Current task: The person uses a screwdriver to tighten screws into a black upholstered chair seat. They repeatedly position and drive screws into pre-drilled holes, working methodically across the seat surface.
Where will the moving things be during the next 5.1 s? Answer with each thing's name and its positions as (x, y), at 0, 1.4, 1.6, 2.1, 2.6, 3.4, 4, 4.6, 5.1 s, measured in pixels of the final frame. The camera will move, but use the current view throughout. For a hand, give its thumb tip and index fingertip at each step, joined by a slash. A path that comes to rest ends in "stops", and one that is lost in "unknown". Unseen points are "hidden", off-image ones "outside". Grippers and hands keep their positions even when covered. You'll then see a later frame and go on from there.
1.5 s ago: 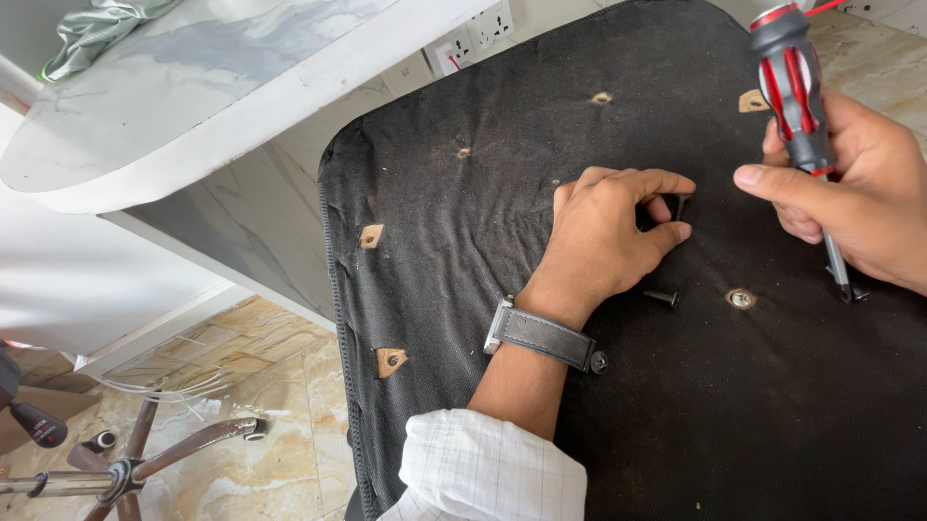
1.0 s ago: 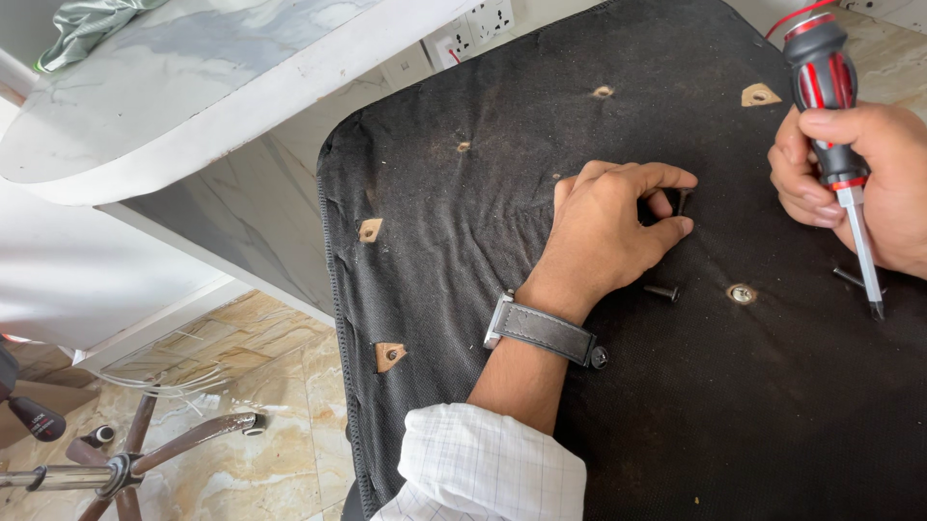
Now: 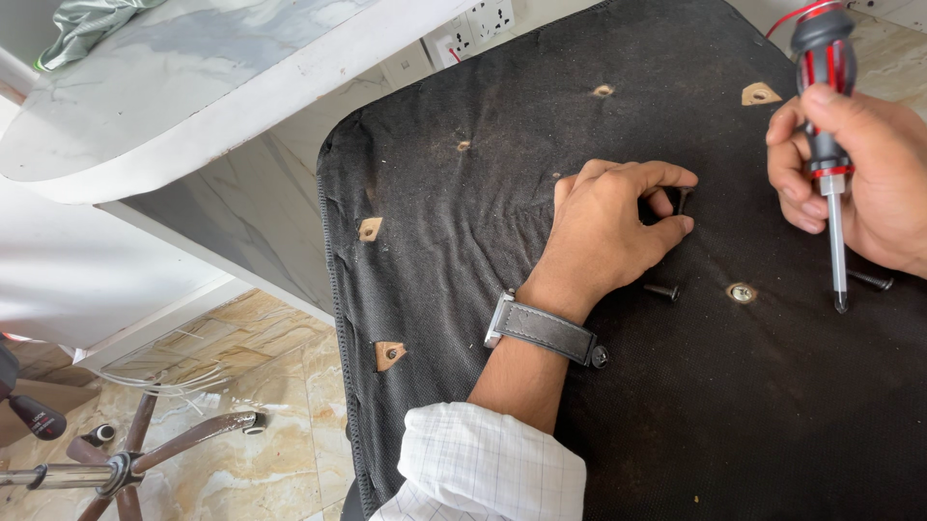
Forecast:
red and grey screwdriver: (829, 153) (815, 174) (810, 179) (810, 175) (796, 177) (788, 170) (792, 166) (790, 164) (799, 142)
black screw: (682, 203) (683, 202) (682, 202) (762, 241) (797, 264) (773, 250) (771, 249) stops
left hand: (687, 228)/(693, 188) (693, 230)/(691, 187) (693, 230)/(691, 187) (779, 279)/(771, 228) (822, 305)/(808, 246) (789, 286)/(786, 233) (791, 285)/(782, 232) (792, 289)/(788, 235) (790, 286)/(770, 234)
right hand: (826, 98)/(785, 140) (770, 153)/(762, 180) (768, 159)/(756, 181) (775, 152)/(732, 156) (757, 161)/(718, 155) (744, 180)/(721, 154) (744, 163)/(716, 144) (738, 177)/(728, 129) (750, 163)/(737, 111)

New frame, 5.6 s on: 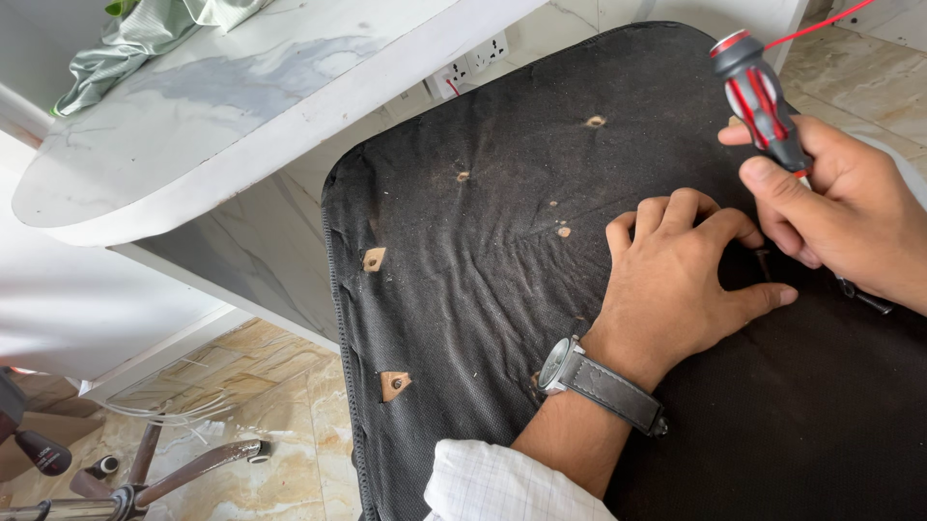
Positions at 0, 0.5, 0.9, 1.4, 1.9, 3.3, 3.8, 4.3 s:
red and grey screwdriver: (788, 156) (818, 160) (869, 137) (765, 181) (807, 153) (839, 139) (854, 143) (859, 140)
black screw: (765, 265) (761, 261) (706, 241) (712, 243) (713, 246) (708, 241) (697, 227) (718, 254)
left hand: (793, 305)/(754, 247) (785, 298)/(753, 246) (725, 271)/(699, 229) (735, 279)/(703, 231) (739, 283)/(704, 238) (728, 268)/(712, 223) (706, 237)/(704, 221) (711, 248)/(709, 233)
right hand: (760, 165)/(725, 134) (758, 169)/(762, 211) (831, 143)/(801, 179) (727, 211)/(736, 200) (758, 177)/(771, 206) (772, 152)/(772, 164) (795, 148)/(785, 161) (801, 148)/(799, 172)

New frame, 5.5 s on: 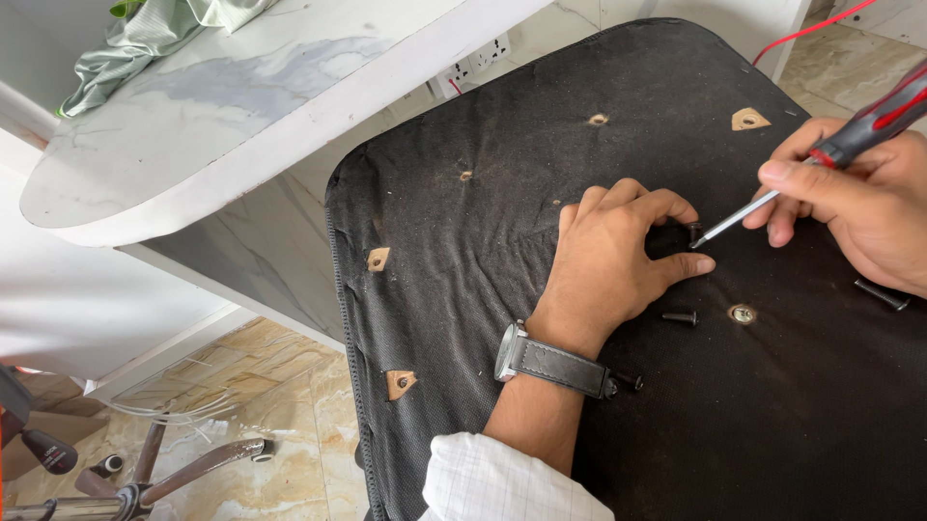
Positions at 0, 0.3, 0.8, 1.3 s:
red and grey screwdriver: (839, 149) (835, 181) (843, 176) (851, 171)
black screw: (694, 237) (695, 239) (723, 258) hidden
left hand: (710, 272)/(691, 222) (712, 273)/(693, 223) (708, 259)/(699, 212) (751, 253)/(734, 233)
right hand: (777, 171)/(764, 184) (757, 202)/(759, 216) (767, 196)/(772, 207) (779, 193)/(796, 204)

